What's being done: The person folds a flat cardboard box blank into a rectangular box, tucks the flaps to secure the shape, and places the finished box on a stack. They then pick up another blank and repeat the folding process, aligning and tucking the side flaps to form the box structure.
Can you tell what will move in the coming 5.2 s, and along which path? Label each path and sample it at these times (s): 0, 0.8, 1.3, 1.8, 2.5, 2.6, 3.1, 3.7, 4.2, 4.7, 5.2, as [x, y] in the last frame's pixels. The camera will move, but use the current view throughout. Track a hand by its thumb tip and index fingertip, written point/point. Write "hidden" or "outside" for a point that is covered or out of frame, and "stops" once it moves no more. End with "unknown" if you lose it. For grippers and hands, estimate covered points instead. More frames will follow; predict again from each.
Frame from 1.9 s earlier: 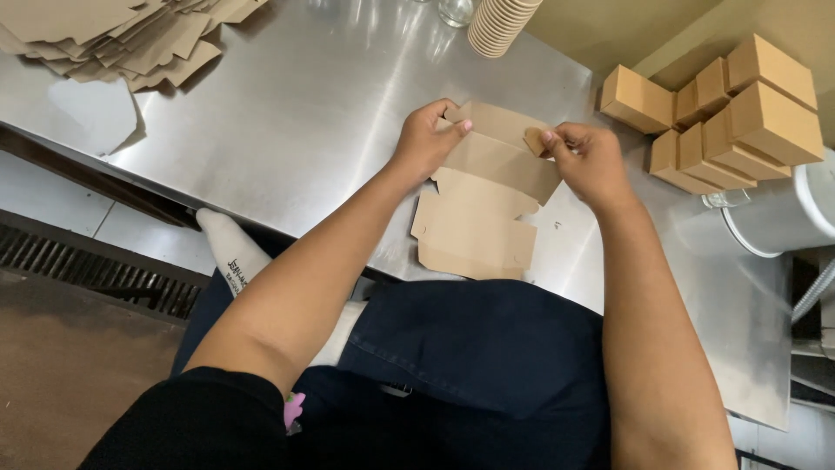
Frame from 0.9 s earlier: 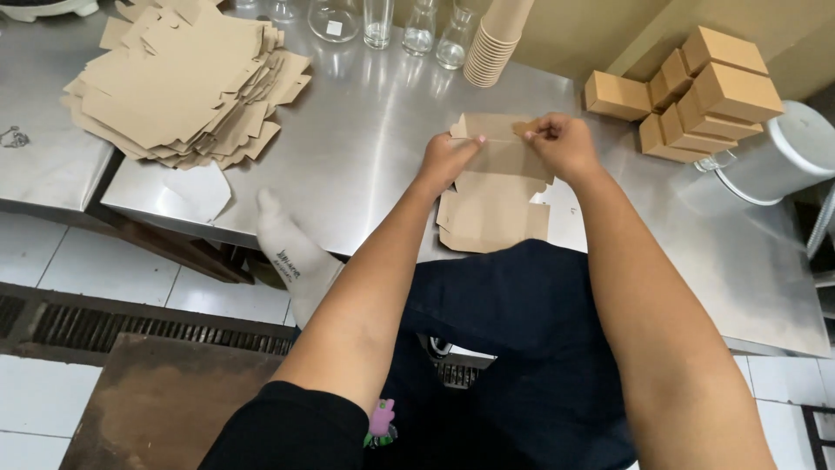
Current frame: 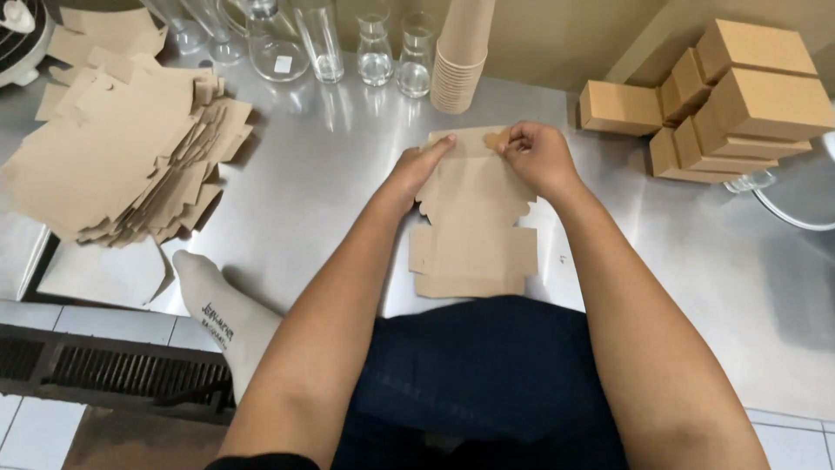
brown cardboard box blank: [474, 210] [458, 207] [472, 208] [501, 220] [478, 204] stops
left hand: [469, 133]/[445, 154] [433, 136]/[433, 140] [455, 141]/[450, 145] [475, 155]/[468, 159] [457, 139]/[455, 147] [457, 139]/[457, 145] [453, 135]/[455, 139] [444, 136]/[440, 138] [451, 138]/[450, 138] [445, 134]/[438, 151] [461, 164]/[438, 116]
right hand: [504, 148]/[504, 144] [509, 129]/[509, 155] [509, 144]/[525, 157] [552, 128]/[546, 167] [533, 139]/[539, 169] [535, 133]/[543, 170] [518, 156]/[539, 159] [527, 147]/[543, 159] [522, 149]/[537, 158] [507, 171]/[528, 136] [530, 154]/[534, 132]

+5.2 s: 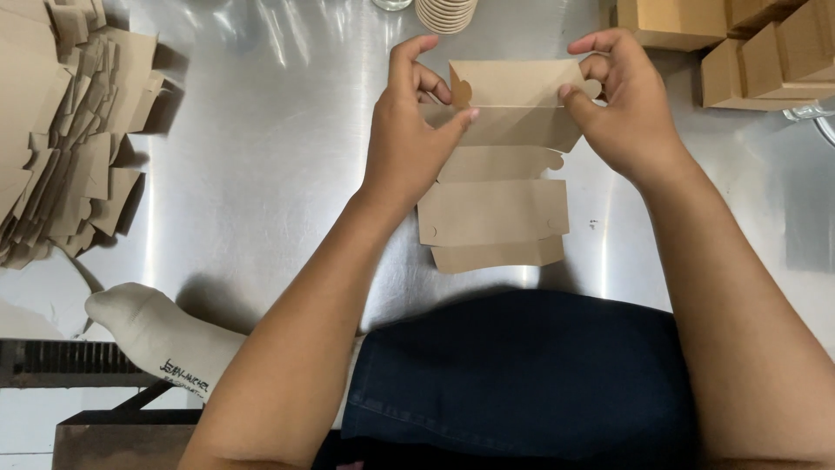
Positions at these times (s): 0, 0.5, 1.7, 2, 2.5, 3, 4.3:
brown cardboard box blank: [501, 161] [502, 163] [470, 156] [450, 153] [440, 160] [441, 167] [450, 202]
left hand: [472, 114]/[437, 43] [450, 70]/[445, 55] [443, 96]/[435, 74] [428, 90]/[424, 62] [423, 87]/[432, 69] [429, 94]/[439, 72] [467, 127]/[472, 118]
right hand: [567, 89]/[574, 55] [558, 91]/[581, 75] [562, 125]/[540, 73] [555, 117]/[535, 84] [513, 142]/[529, 155] [509, 139]/[542, 171] [500, 173]/[504, 188]

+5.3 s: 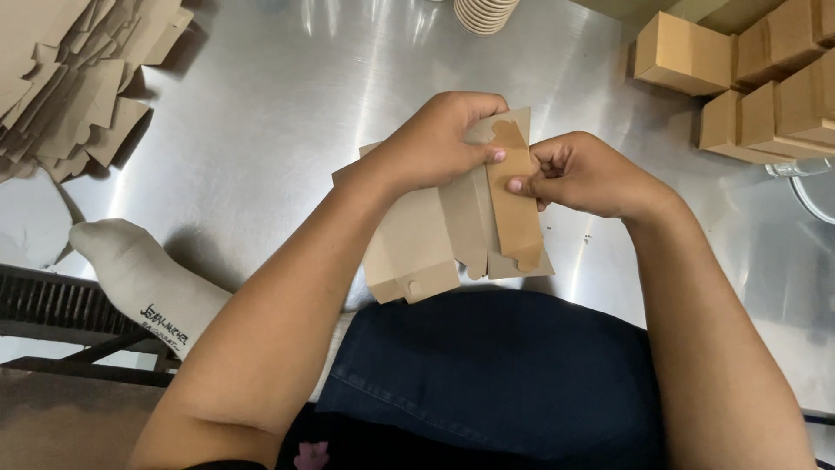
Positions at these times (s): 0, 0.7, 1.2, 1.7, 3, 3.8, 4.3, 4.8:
brown cardboard box blank: [453, 209] [454, 211] [456, 211] [490, 148] [514, 162] [515, 167] [515, 171] [508, 180]
left hand: [496, 154]/[518, 126] [501, 161]/[517, 131] [501, 162]/[516, 138] [450, 77]/[456, 63] [515, 117]/[500, 113] [504, 126]/[488, 124] [503, 110]/[472, 130] [511, 107]/[452, 132]
right hand: [511, 187]/[525, 201] [506, 175]/[519, 193] [511, 155]/[523, 194] [549, 139]/[572, 80] [595, 80]/[591, 95] [594, 81]/[598, 101] [590, 86]/[593, 99] [578, 93]/[586, 90]

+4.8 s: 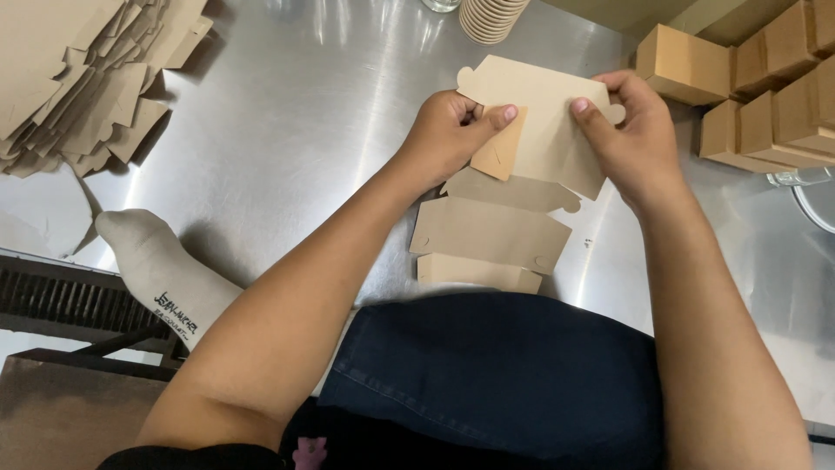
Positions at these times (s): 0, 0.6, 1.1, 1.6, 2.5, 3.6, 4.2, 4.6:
brown cardboard box blank: [510, 180] [499, 203] [497, 208] [499, 208] [487, 167] [509, 157] [508, 152] [503, 163]
left hand: [513, 110]/[456, 133] [530, 156]/[513, 139] [520, 194]/[506, 150] [504, 203]/[499, 155] [496, 114]/[470, 98] [477, 125]/[483, 140] [478, 107]/[479, 128] [482, 91]/[484, 95]
right hand: [579, 97]/[587, 95] [497, 170]/[493, 150] [487, 187]/[494, 175] [491, 197]/[498, 184] [540, 125]/[530, 127] [526, 136]/[530, 144] [527, 138]/[533, 149] [544, 119]/[567, 172]

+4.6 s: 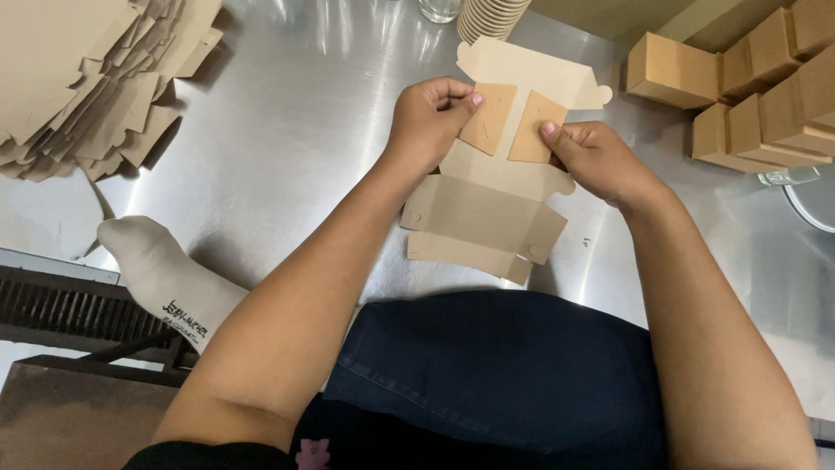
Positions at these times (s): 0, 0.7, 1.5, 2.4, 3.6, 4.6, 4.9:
brown cardboard box blank: [502, 164] [499, 172] [490, 177] [503, 147] [511, 122] stops
left hand: [480, 96]/[482, 100] [475, 101]/[478, 106] [476, 109]/[477, 115] [484, 116]/[455, 136] [465, 101]/[454, 115] [461, 101]/[457, 110] [461, 98]/[450, 108]
right hand: [541, 121]/[564, 173] [547, 116]/[560, 163] [536, 129]/[537, 150] [540, 130]/[560, 153] [558, 111]/[565, 115] [559, 103]/[573, 108] [556, 106]/[569, 108]

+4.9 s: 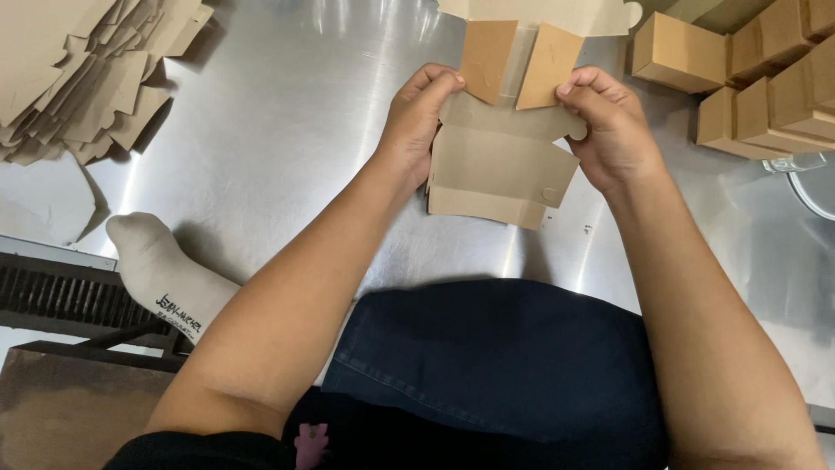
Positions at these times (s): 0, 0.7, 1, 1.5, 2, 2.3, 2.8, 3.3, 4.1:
brown cardboard box blank: [513, 112] [510, 119] [509, 125] [504, 128] [505, 142] [502, 151] [501, 136] [502, 120] [503, 118]
left hand: [463, 81]/[451, 90] [460, 79]/[462, 81] [460, 83]/[466, 85] [460, 82]/[464, 85] [461, 80]/[464, 84] [460, 80]/[458, 89] [464, 73]/[464, 81] stops
right hand: [560, 90]/[574, 92] [563, 89]/[582, 95] [564, 84]/[575, 89] [565, 82]/[574, 85] [561, 86]/[575, 89] [558, 89]/[566, 94] [544, 98]/[547, 108] [545, 103]/[553, 106] [552, 99]/[563, 66]

